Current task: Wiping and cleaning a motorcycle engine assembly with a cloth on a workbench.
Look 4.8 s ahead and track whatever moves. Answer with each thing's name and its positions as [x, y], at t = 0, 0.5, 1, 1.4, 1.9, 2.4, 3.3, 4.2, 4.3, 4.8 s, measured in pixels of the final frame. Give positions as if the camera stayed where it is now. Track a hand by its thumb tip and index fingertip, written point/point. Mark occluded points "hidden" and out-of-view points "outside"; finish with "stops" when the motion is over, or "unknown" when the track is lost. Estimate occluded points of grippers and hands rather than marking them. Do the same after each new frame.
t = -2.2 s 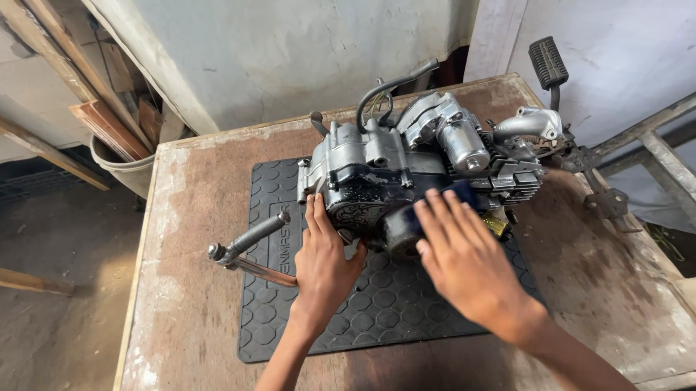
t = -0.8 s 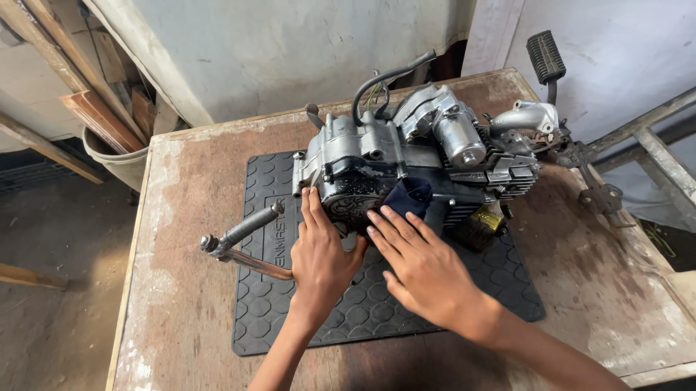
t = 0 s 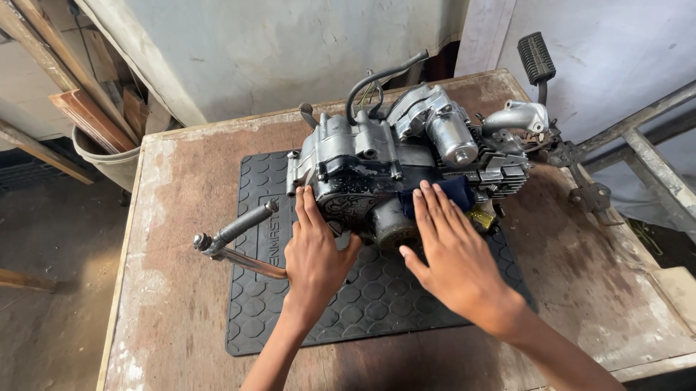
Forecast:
dark blue cloth: [440, 198] [396, 198] [421, 200] [421, 201] [418, 200] [420, 204] [430, 202] [413, 206] [422, 210] [418, 205]
left hand: [354, 231]/[302, 190] [352, 237]/[304, 186] [355, 232]/[301, 190] [350, 234]/[302, 188] [337, 180]/[286, 140] [353, 177]/[331, 144] stops
right hand: [404, 245]/[419, 189] [377, 269]/[358, 221] [385, 264]/[390, 201] [388, 269]/[399, 200] [380, 274]/[393, 202] [394, 263]/[394, 204] [410, 262]/[416, 196] [392, 264]/[375, 215] [410, 269]/[391, 211] [401, 273]/[381, 218]

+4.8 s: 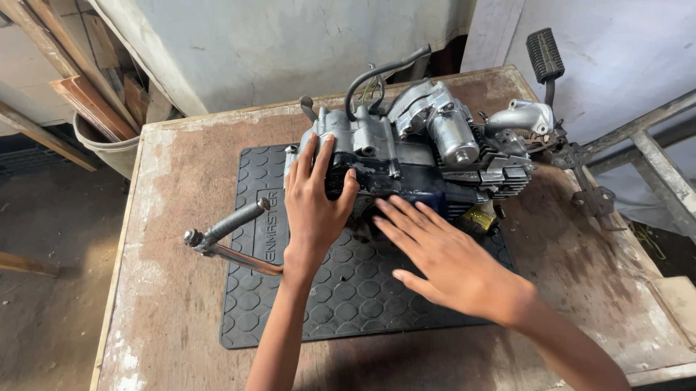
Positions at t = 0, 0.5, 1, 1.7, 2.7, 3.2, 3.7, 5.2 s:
left hand: [351, 174]/[331, 138] [352, 174]/[331, 137] [352, 174]/[331, 137] [352, 175]/[330, 138] [351, 175]/[330, 138] [351, 174]/[331, 138] [350, 176]/[332, 140] [298, 166]/[329, 158]
right hand: [398, 273]/[380, 216] [388, 269]/[373, 217] [392, 269]/[376, 214] [405, 284]/[403, 217] [396, 298]/[384, 229] [400, 283]/[386, 223] [413, 280]/[391, 227] [400, 263]/[379, 208]

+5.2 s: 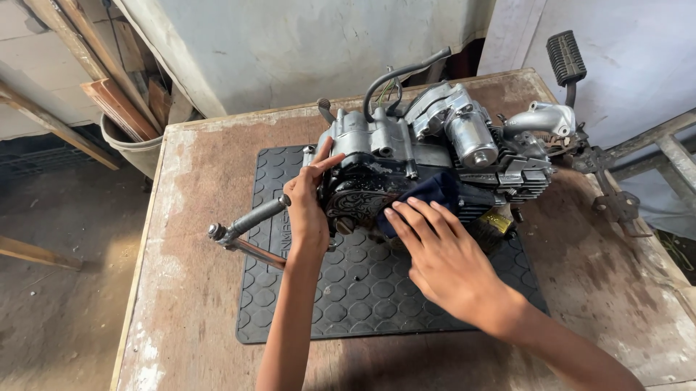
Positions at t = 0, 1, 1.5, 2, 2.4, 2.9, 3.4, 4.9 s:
dark blue cloth: [420, 201] [420, 208] [419, 208] [424, 212] [417, 199] [423, 200] [421, 204] [425, 217]
right hand: [413, 264]/[393, 208] [407, 266]/[394, 216] [408, 270]/[400, 214] [416, 272]/[410, 215] [404, 260]/[383, 211] [403, 259]/[384, 213] [402, 259]/[386, 212] [398, 269]/[399, 216]

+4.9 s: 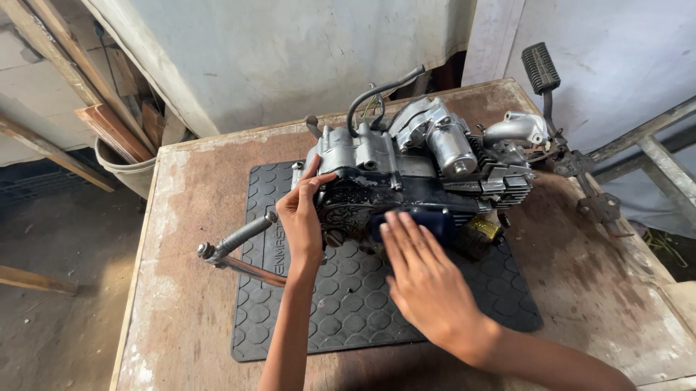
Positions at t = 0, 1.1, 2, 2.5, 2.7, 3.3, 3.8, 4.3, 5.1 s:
dark blue cloth: [413, 225] [416, 218] [420, 230] [417, 233] [412, 216] [416, 212] [406, 212] [407, 206] [424, 227]
right hand: [390, 278]/[388, 225] [401, 280]/[382, 223] [411, 292]/[403, 231] [407, 296]/[391, 243] [391, 280]/[370, 230] [398, 275]/[375, 229] [388, 281]/[369, 237] [393, 284]/[369, 226] [415, 296]/[413, 225]

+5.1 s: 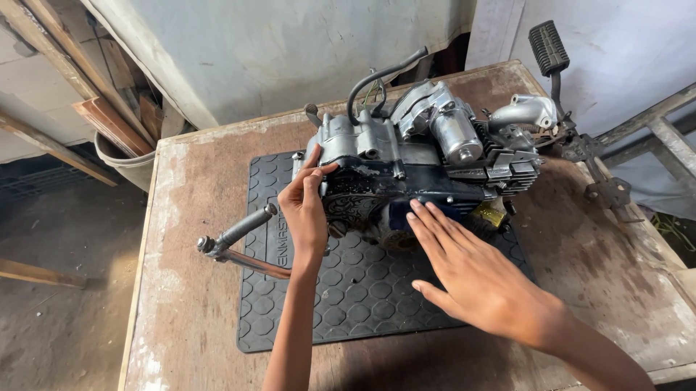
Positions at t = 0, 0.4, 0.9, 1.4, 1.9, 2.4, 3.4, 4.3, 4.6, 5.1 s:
dark blue cloth: [426, 214] [424, 211] [419, 209] [424, 201] [414, 198] [412, 190] [410, 201] [412, 217] [412, 209] [415, 207]
right hand: [418, 284]/[415, 212] [415, 277]/[411, 212] [407, 273]/[397, 218] [414, 262]/[403, 206] [406, 260]/[392, 205] [405, 264]/[387, 205] [402, 262]/[382, 205] [404, 281]/[393, 220] [410, 271]/[394, 214] [412, 271]/[396, 214]

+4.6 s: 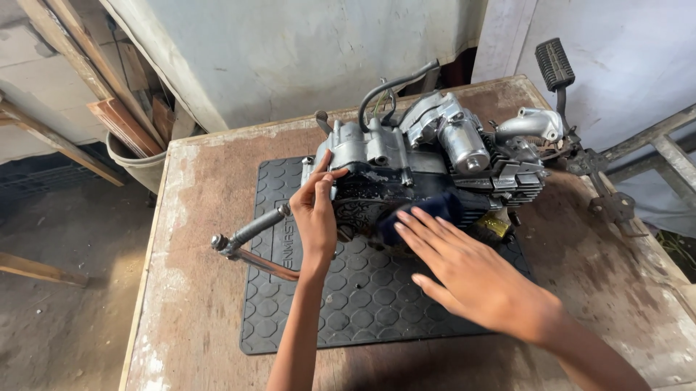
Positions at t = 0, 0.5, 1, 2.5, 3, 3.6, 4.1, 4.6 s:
dark blue cloth: [420, 216] [423, 215] [420, 210] [420, 226] [417, 229] [420, 213] [422, 209] [432, 207]
right hand: [416, 278]/[401, 221] [418, 277]/[404, 221] [420, 274]/[414, 212] [409, 299]/[411, 234] [409, 299]/[410, 235] [412, 278]/[402, 215] [411, 269]/[411, 208] [422, 266]/[426, 200]

